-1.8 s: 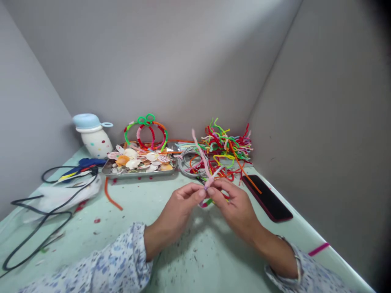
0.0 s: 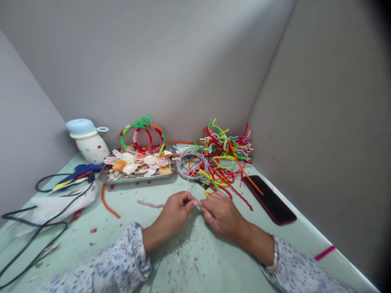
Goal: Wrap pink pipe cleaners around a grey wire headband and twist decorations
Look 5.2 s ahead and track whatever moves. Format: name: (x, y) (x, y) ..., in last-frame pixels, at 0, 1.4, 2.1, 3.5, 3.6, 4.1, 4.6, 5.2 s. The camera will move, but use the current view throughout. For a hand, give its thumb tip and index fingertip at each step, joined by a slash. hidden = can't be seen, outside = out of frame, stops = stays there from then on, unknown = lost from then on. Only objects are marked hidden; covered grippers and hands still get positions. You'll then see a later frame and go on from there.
partly wrapped grey wire headband: (200, 187) (211, 189) (207, 192) (204, 193) stops
pale pink pipe cleaner: (162, 205) (174, 211) (169, 230) (184, 178) (180, 175) (182, 173) (190, 171) (191, 178)
left hand: (198, 202)/(195, 208) (182, 184)/(184, 182) (196, 203)/(199, 190) (197, 208)/(198, 208) (198, 208)/(199, 208) (199, 208)/(198, 207) (200, 208)/(198, 210) (200, 209)/(197, 212)
right hand: (204, 208)/(204, 214) (216, 197)/(210, 199) (210, 204)/(205, 208) (206, 212)/(202, 213) (206, 211)/(202, 212) (206, 211)/(202, 211) (205, 213)/(202, 213) (205, 214)/(201, 215)

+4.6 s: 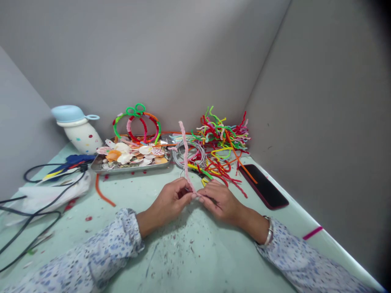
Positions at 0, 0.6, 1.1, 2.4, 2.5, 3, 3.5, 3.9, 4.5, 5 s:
pale pink pipe cleaner: (186, 159) (187, 165) (188, 170) (192, 164) (193, 164) (191, 172) (190, 172) (191, 169) stops
left hand: (196, 194)/(194, 197) (196, 195)/(192, 198) (197, 198)/(192, 199) (194, 192)/(199, 191) (194, 193)/(199, 191) (193, 192)/(199, 190) (194, 192)/(199, 191) (193, 190)/(198, 192) (193, 191)/(196, 192) (193, 191)/(195, 192)

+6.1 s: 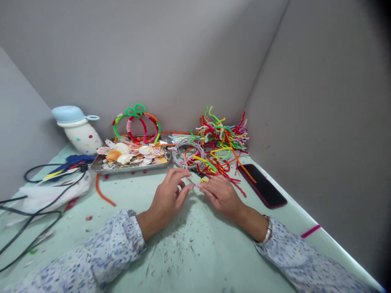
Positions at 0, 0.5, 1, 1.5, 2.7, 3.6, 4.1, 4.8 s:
pale pink pipe cleaner: (186, 168) (185, 169) (183, 170) (184, 171) (185, 169) (184, 169) (183, 170) (169, 185)
left hand: (188, 185)/(192, 178) (196, 187)/(194, 192) (193, 186)/(190, 191) (195, 187)/(192, 193) (199, 190)/(197, 194) (198, 190)/(193, 196) (196, 192)/(189, 199) (195, 187)/(197, 187)
right hand: (203, 190)/(198, 189) (198, 196)/(196, 193) (201, 193)/(197, 194) (201, 193)/(199, 194) (201, 193)/(201, 196) (200, 193)/(201, 197) (199, 196)/(200, 199) (210, 190)/(206, 189)

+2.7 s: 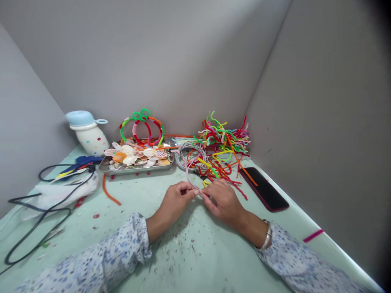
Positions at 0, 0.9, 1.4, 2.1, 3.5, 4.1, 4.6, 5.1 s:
partly wrapped grey wire headband: (201, 174) (202, 170) (202, 171) (203, 171) (198, 184) (198, 182) stops
pale pink pipe cleaner: (187, 171) (186, 171) (185, 172) (172, 185) (166, 233) (164, 218) (168, 217) (168, 205)
left hand: (200, 191)/(198, 195) (199, 191)/(195, 197) (197, 194)/(191, 199) (196, 188)/(199, 189) (198, 195)/(199, 193) (198, 196)/(197, 199) stops
right hand: (202, 194)/(202, 197) (202, 195)/(202, 198) (201, 197)/(202, 200) (211, 191)/(207, 191) (204, 196)/(200, 196) stops

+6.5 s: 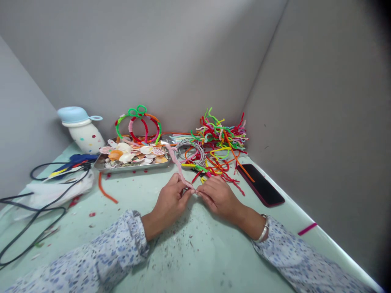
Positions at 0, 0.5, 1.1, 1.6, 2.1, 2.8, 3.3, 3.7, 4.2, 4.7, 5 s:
pale pink pipe cleaner: (177, 164) (178, 163) (180, 162) (185, 166) (185, 165) (190, 162) (190, 160) (192, 159) (191, 161) (185, 165) (185, 165)

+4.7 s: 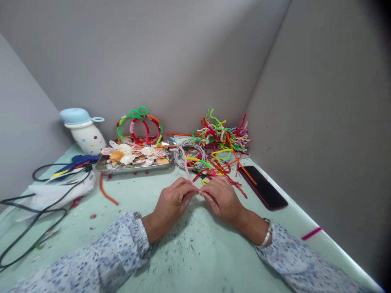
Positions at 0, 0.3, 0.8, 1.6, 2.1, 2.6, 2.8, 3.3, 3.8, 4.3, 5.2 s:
partly wrapped grey wire headband: (197, 175) (196, 175) (196, 175) (197, 174) (197, 174) (198, 176) (198, 175) (199, 176) (204, 184) (207, 170) (199, 172)
pale pink pipe cleaner: (186, 167) (186, 167) (189, 175) (190, 176) (191, 176) (193, 180) (193, 180) (195, 181) (195, 182) (199, 173) (191, 183)
left hand: (195, 191)/(200, 192) (195, 191)/(199, 192) (194, 192)/(198, 194) (195, 191)/(196, 193) (195, 192)/(197, 194) (194, 189)/(196, 192) (194, 189)/(195, 192) (195, 189)/(197, 192) (196, 192)/(196, 192) (193, 186)/(195, 180) (197, 190)/(196, 196)
right hand: (203, 193)/(201, 194) (202, 193)/(201, 194) (202, 194)/(200, 195) (201, 193)/(201, 194) (201, 194)/(201, 195) (207, 191)/(204, 185) (206, 189)/(203, 190) (207, 190)/(204, 188) (203, 194)/(201, 192) (212, 182)/(209, 183) (203, 193)/(200, 194)

